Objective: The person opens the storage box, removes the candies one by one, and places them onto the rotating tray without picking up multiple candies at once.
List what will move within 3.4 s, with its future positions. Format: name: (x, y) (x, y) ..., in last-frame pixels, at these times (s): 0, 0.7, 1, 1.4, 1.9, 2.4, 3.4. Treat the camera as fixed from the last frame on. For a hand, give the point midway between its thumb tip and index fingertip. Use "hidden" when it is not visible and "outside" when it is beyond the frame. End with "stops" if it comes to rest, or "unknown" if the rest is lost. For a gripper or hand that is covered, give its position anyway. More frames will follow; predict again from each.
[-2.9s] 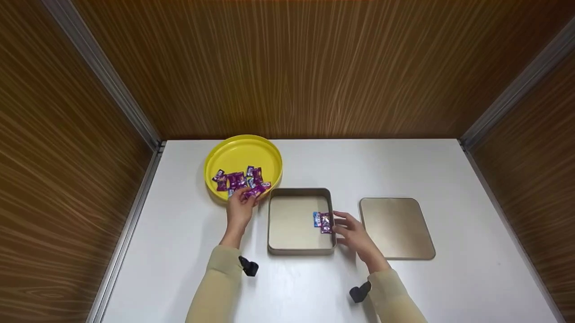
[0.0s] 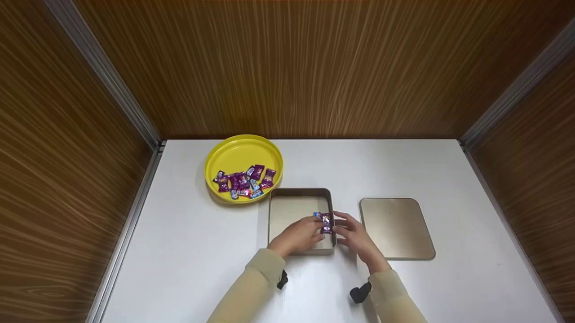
purple wrapped candy: (326, 223) (325, 223) (313, 224) (305, 228) (304, 231) (295, 220) (273, 198)
small blue wrapped candy: (316, 216) (315, 216) hidden hidden hidden hidden (292, 222)
left hand: (330, 228) (329, 230) (319, 224) (307, 226) (308, 225) (306, 223) (281, 195)

